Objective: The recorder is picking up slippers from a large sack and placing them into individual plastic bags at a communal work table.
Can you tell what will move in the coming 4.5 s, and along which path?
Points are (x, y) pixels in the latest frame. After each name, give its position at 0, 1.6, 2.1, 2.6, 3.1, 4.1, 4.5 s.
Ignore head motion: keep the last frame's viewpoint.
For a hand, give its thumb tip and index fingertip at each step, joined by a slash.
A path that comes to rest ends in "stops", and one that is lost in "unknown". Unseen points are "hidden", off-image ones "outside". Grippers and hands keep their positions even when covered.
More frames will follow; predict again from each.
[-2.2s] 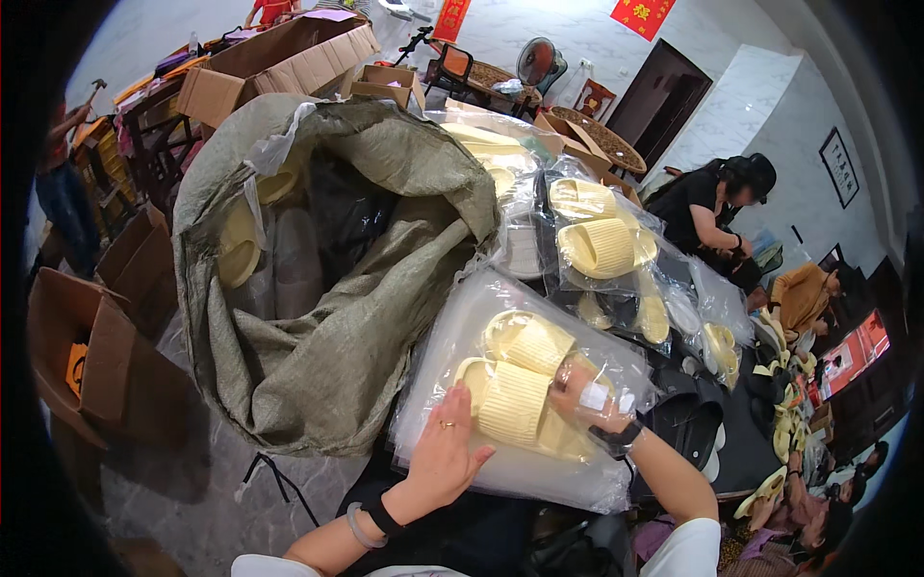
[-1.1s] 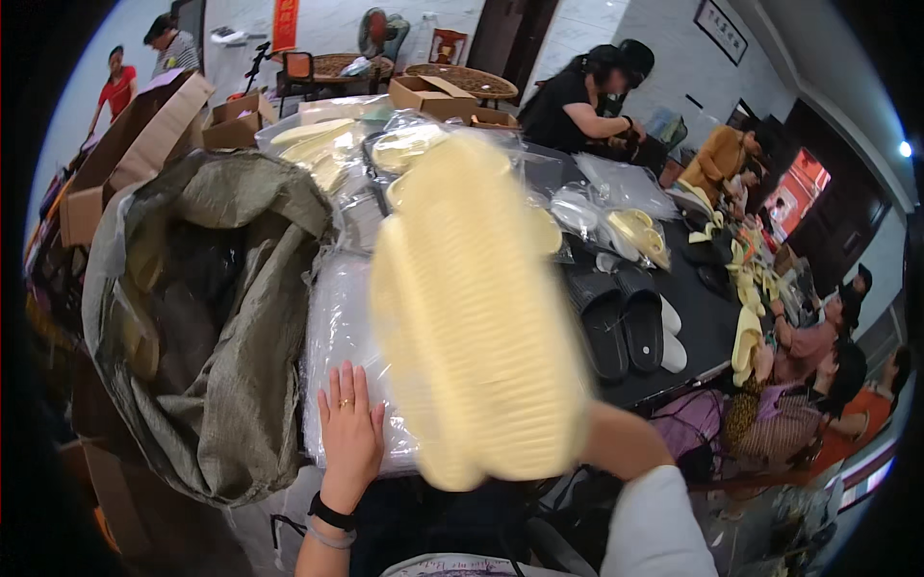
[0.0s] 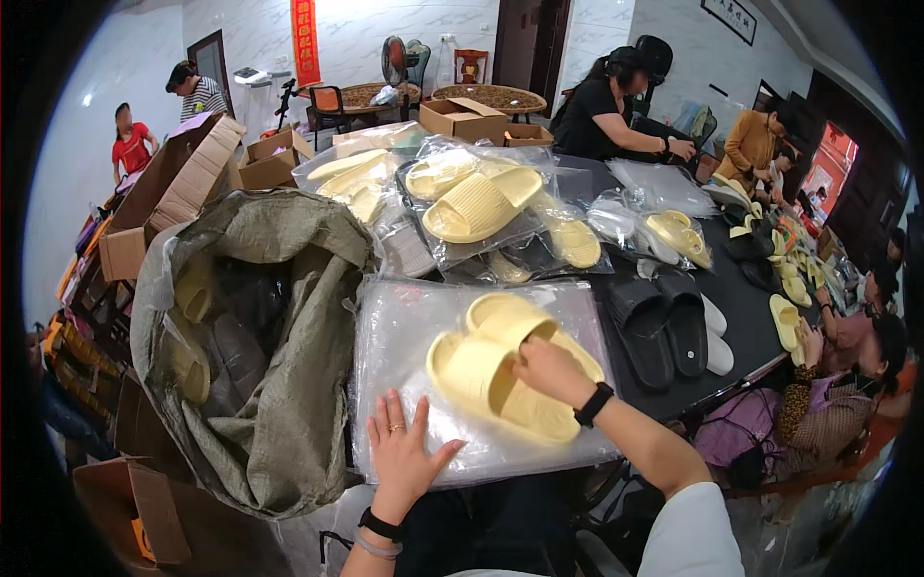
pair of yellow slippers: (513, 368) (529, 293) (540, 308) (552, 326) (557, 327) (510, 376) (598, 339)
left hand: (459, 444)/(420, 401) (419, 336)/(415, 335) (514, 320)/(505, 313) (422, 276)/(414, 276) (343, 251)/(372, 253) (441, 443)/(413, 399) (449, 439)/(421, 398)
right hand: (517, 365)/(527, 359) (573, 329)/(575, 322) (575, 316)/(580, 310) (563, 318)/(577, 312) (566, 318)/(577, 309) (513, 369)/(517, 369) (606, 335)/(611, 338)

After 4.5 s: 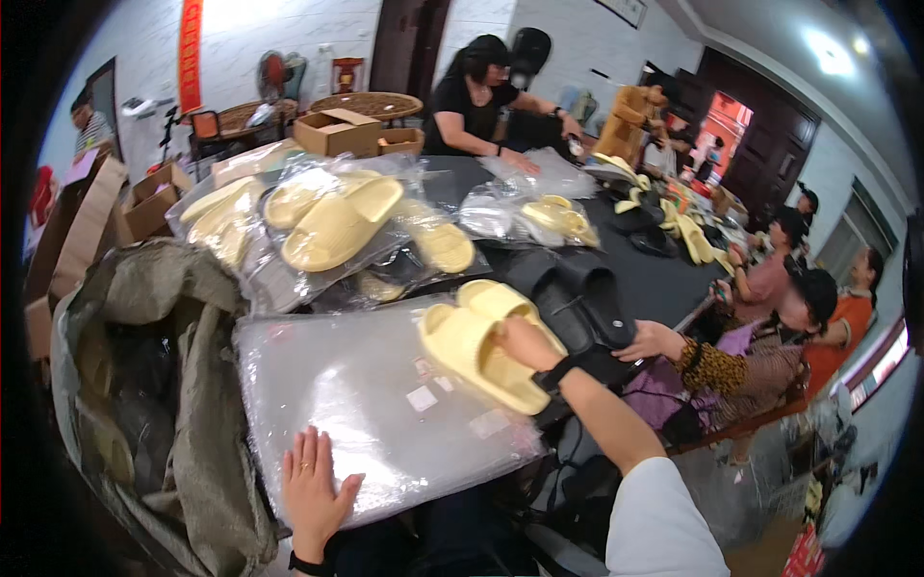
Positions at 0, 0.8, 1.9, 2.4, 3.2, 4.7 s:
pair of yellow slippers: (488, 343) (524, 323) stops
pair of yellow slippers: (332, 215) (332, 215) (350, 221) (350, 389) (353, 395) (353, 401)
gray slipper: (491, 218) (491, 218) (491, 218) (491, 218) (491, 218) (534, 220)
clear plastic bag: (335, 224) (335, 224) (361, 216) (382, 390) (387, 397) (387, 398)
clear plastic bag: (494, 215) (494, 215) (494, 215) (494, 215) (494, 215) (513, 217)
left hand: (360, 476)/(321, 439) (362, 477)/(325, 438) (283, 237)/(290, 236) (263, 445)/(271, 439) (314, 449)/(287, 416) (326, 458)/(297, 427)
right hand: (496, 336)/(502, 338) (405, 372)/(411, 368) (392, 367)/(393, 366) unknown

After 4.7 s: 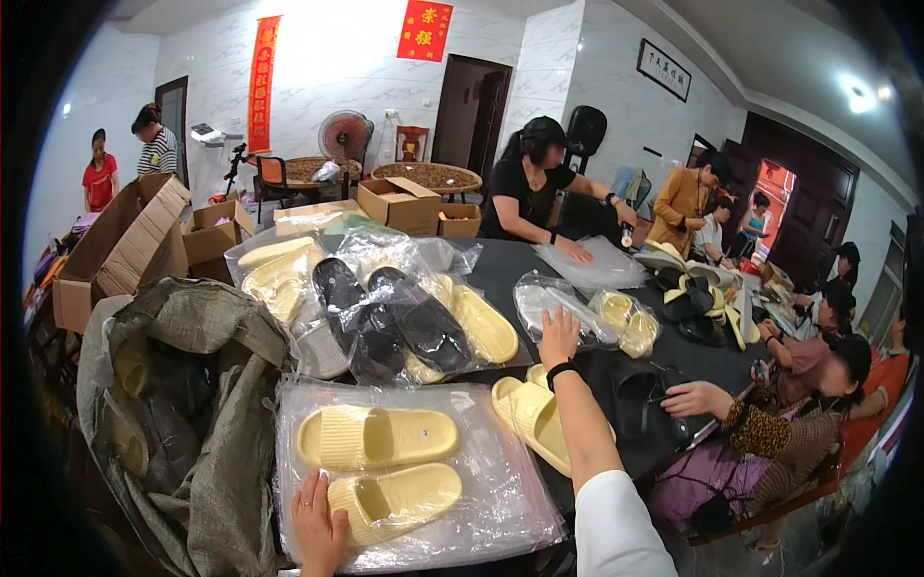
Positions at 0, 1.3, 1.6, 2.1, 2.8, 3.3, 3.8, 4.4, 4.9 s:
pair of yellow slippers: (537, 415) (537, 415) (537, 415) (537, 415) (589, 387) (584, 393) stops
gray slipper: (577, 313) (542, 260) (454, 277) (449, 285) stops
gray slipper: (537, 310) (472, 224) (386, 263) (394, 267) stops
clear plastic bag: (559, 309) (528, 232) (415, 292) (417, 302) stops
right hand: (544, 336)/(547, 312) (598, 235)/(594, 227) (408, 332)/(400, 320) (472, 420)/(452, 403) (569, 415)/(567, 409) (491, 448)/(497, 443) (530, 433)/(547, 437) (515, 444)/(505, 452) (418, 485)/(399, 455)

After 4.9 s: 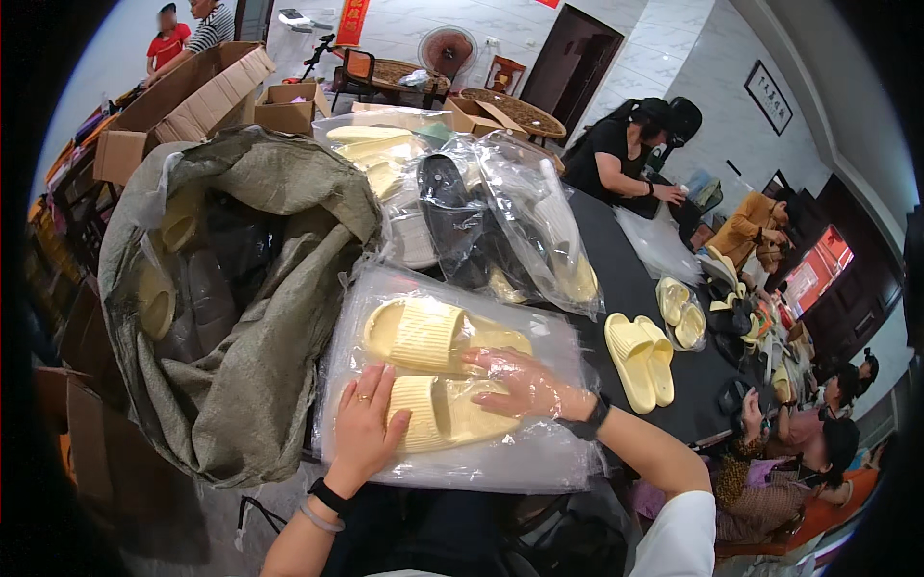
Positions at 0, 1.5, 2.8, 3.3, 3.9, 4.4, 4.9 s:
pair of yellow slippers: (445, 372) (420, 424) (473, 383) (458, 348) (600, 368) (630, 375) (630, 375)
left hand: (407, 414)/(390, 372) (411, 424)/(380, 372) (366, 414)/(337, 375) (376, 417)/(352, 379) (390, 430)/(346, 377) (394, 441)/(341, 381) (418, 440)/(384, 371)
right hand: (480, 401)/(469, 366) (418, 428)/(427, 416) (483, 383)/(485, 368) (460, 352)/(469, 344) (610, 375)/(614, 370) (612, 350)/(617, 330) (481, 438)/(481, 415)

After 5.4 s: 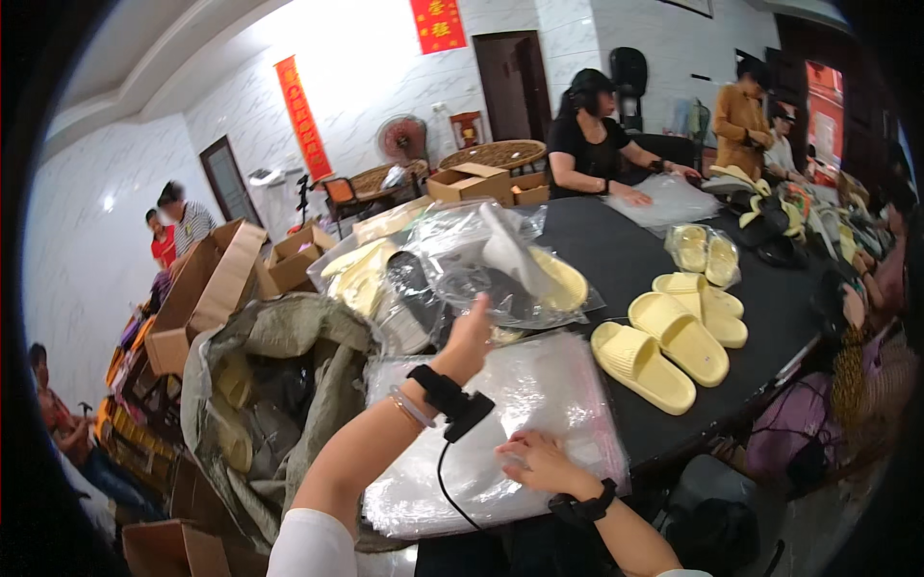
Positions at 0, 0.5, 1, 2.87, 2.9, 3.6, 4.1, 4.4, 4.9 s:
gray slipper: (513, 254) (479, 272) (432, 241) (418, 344) stops
gray slipper: (462, 238) (432, 280) (401, 260) (386, 305) stops
clear plastic bag: (491, 263) (454, 265) (409, 208) (510, 450) (512, 450) (490, 439) stops
left hand: (489, 293)/(494, 312) (371, 210)/(402, 204) (353, 106)/(374, 105) (401, 431)/(408, 425) (401, 429)/(407, 421) (402, 451)/(380, 435) (390, 461)/(383, 447) (392, 474)/(375, 462) (399, 487)/(380, 472)
right hand: (509, 469)/(505, 449) (506, 467)/(503, 448) (505, 467)/(502, 448) (628, 380)/(598, 389) (622, 384)/(598, 389) (582, 394)/(577, 384) (585, 393)/(581, 384) stops

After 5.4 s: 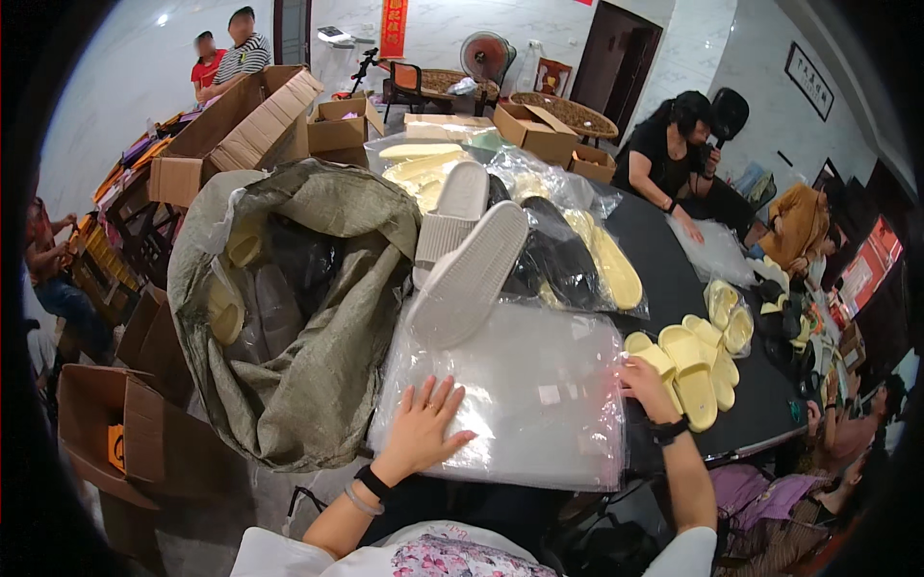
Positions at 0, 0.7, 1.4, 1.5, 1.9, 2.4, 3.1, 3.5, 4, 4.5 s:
gray slipper: (468, 274) (474, 275) (599, 143) (629, 145) (484, 386) (481, 418) (515, 382) stops
gray slipper: (450, 219) (450, 219) (558, 208) (564, 227) (500, 338) (500, 338) (557, 344) (583, 341) (561, 352) (576, 327)
left hand: (473, 434)/(461, 389) (481, 441)/(466, 391) (478, 441)/(444, 381) (477, 441)/(442, 380) (475, 436)/(452, 386) (467, 432)/(469, 396) unknown
right hand: (623, 367)/(623, 358) (481, 271)/(449, 245) (633, 202)/(672, 163) (659, 211)/(701, 169) (535, 431)/(531, 390) (515, 412)/(519, 388) (563, 346)/(553, 340) (571, 339)/(558, 338) (589, 339)/(588, 328) (598, 361)/(608, 324)

